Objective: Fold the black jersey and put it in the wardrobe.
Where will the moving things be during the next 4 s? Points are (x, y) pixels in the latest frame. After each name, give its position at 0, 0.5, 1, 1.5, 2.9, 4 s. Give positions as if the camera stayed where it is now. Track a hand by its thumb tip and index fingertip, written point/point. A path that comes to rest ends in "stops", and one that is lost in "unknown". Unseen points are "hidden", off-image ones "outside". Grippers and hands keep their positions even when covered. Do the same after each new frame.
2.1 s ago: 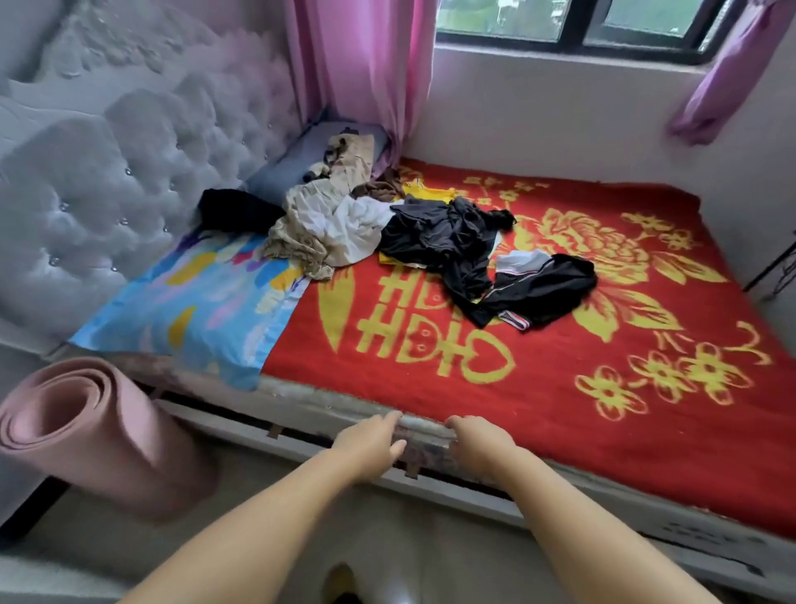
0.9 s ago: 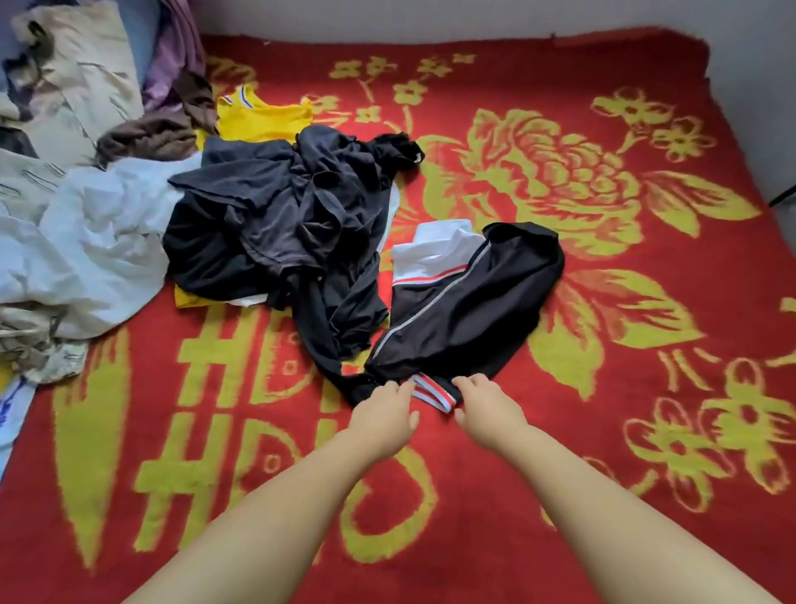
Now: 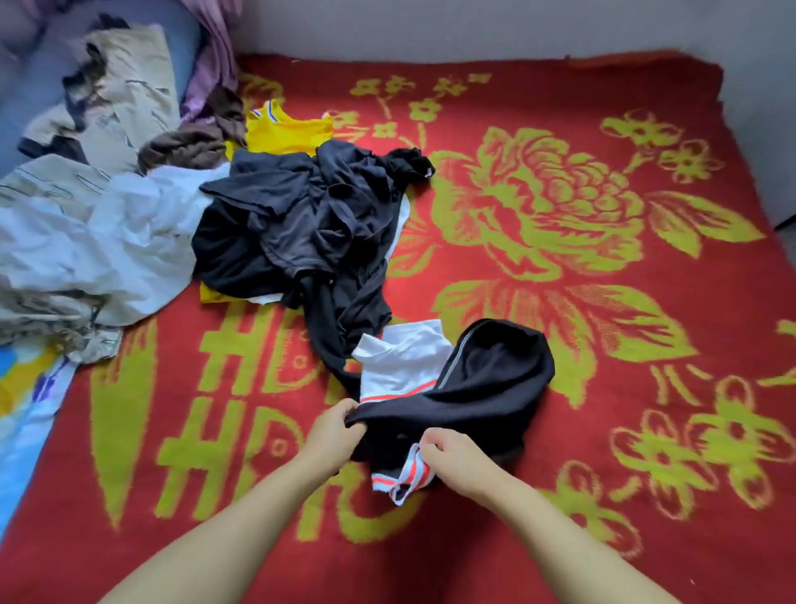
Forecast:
black jersey with white sleeves: (454, 392) (356, 546) outside (69, 538) (106, 382) outside
left hand: (357, 423)/(366, 420) (259, 549)/(332, 522) outside unknown
right hand: (426, 447)/(434, 459) (327, 410)/(304, 459) outside (312, 471)/(310, 521) unknown

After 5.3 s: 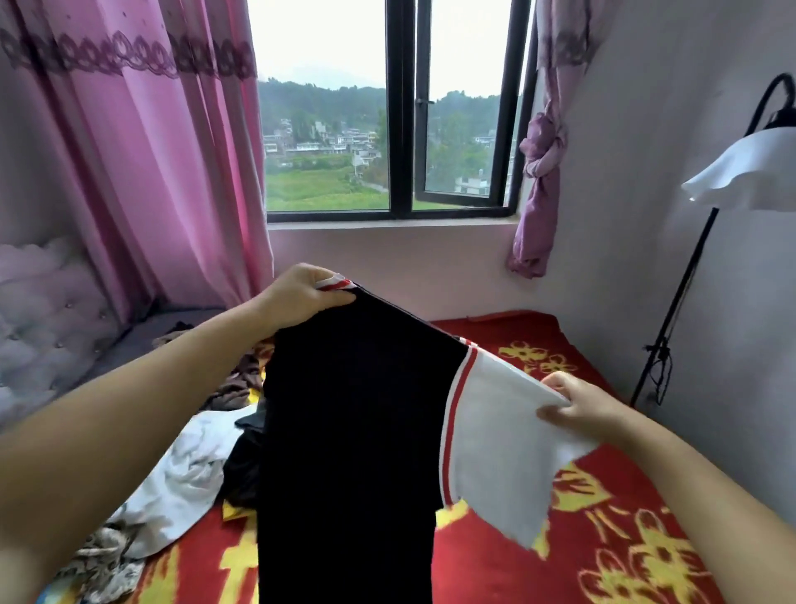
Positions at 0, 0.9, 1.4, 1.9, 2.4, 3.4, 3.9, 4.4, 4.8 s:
black jersey with white sleeves: (379, 442) (465, 568) (464, 588) (463, 595) (458, 578) (457, 582) (458, 589) outside outside
left hand: (353, 298)/(352, 304) outside outside outside (454, 555)/(443, 528) outside outside outside outside
right hand: (537, 412)/(539, 400) outside (504, 595)/(483, 569) outside outside/(516, 603) outside outside outside outside

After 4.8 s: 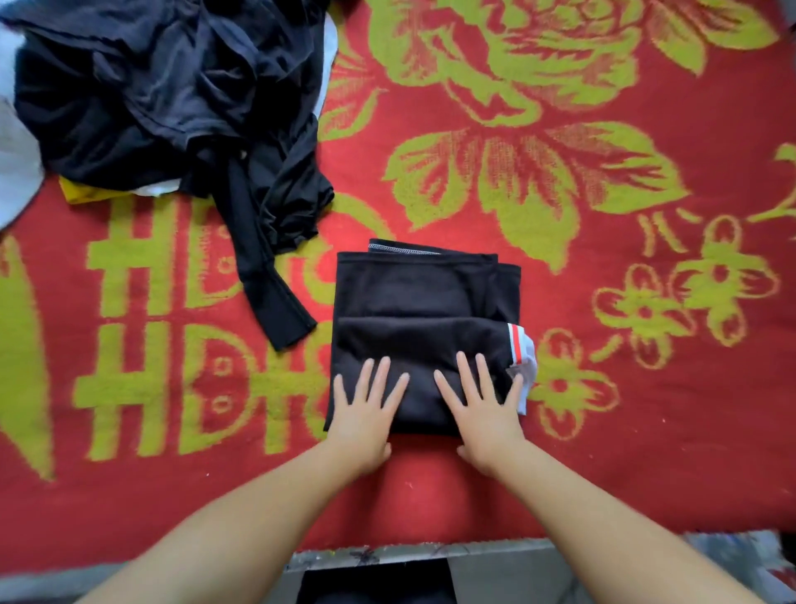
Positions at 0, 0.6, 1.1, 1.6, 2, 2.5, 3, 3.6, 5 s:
black jersey with white sleeves: (425, 342) (426, 343) (423, 307) (422, 284) (380, 274) outside outside outside outside
left hand: (385, 435)/(401, 368) (344, 319)/(364, 336) (380, 357)/(408, 309) (352, 326)/(403, 278) (296, 314)/(352, 246) outside/(52, 542) outside outside outside
right hand: (459, 441)/(443, 365) (499, 335)/(479, 351) (463, 390)/(439, 319) (476, 309)/(448, 270) (469, 292)/(417, 242) (252, 472)/(133, 467) outside outside outside

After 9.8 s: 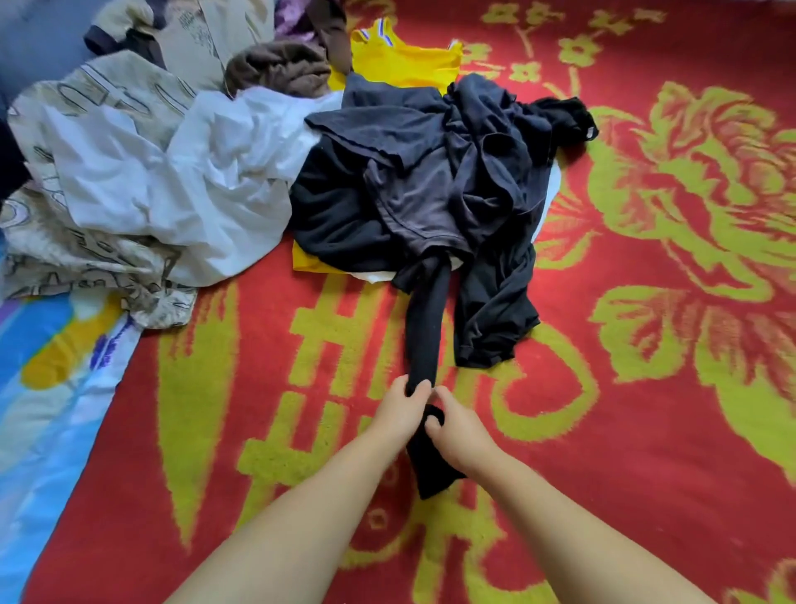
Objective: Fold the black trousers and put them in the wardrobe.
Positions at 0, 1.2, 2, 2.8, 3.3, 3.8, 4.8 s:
black long-sleeved top: (358, 230) (453, 560) (684, 496) (771, 426) outside outside (683, 420)
dark grey garment: (442, 168) (482, 334) hidden (623, 433) stops
left hand: (425, 380)/(417, 376) (419, 494)/(415, 486) unknown
right hand: (433, 414)/(426, 393) outside unknown

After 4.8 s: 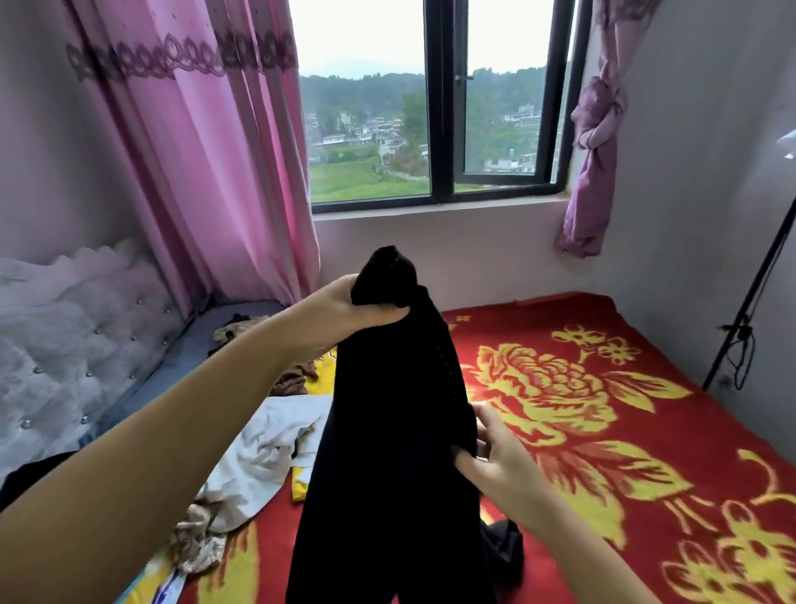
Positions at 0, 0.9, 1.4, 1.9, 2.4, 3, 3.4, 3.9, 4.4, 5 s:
black long-sleeved top: (396, 448) (354, 437) (451, 409) (599, 419) (677, 310) (676, 334) (668, 313) (703, 326) (694, 346) (664, 327)
left hand: (411, 313)/(408, 311) (299, 285)/(310, 273) (387, 301)/(387, 294) (565, 274)/(566, 267) (677, 201)/(649, 190) (714, 176)/(713, 168) (720, 173)/(721, 164) (750, 189)/(761, 177) (681, 216)/(657, 208) (619, 233)/(619, 227)
right hand: (439, 439)/(443, 424) (427, 484)/(417, 493) (604, 473)/(601, 438) (790, 565)/outside (791, 432)/(773, 428) (674, 488)/(668, 484) (650, 452)/(642, 408) (697, 420)/(685, 395) outside outside

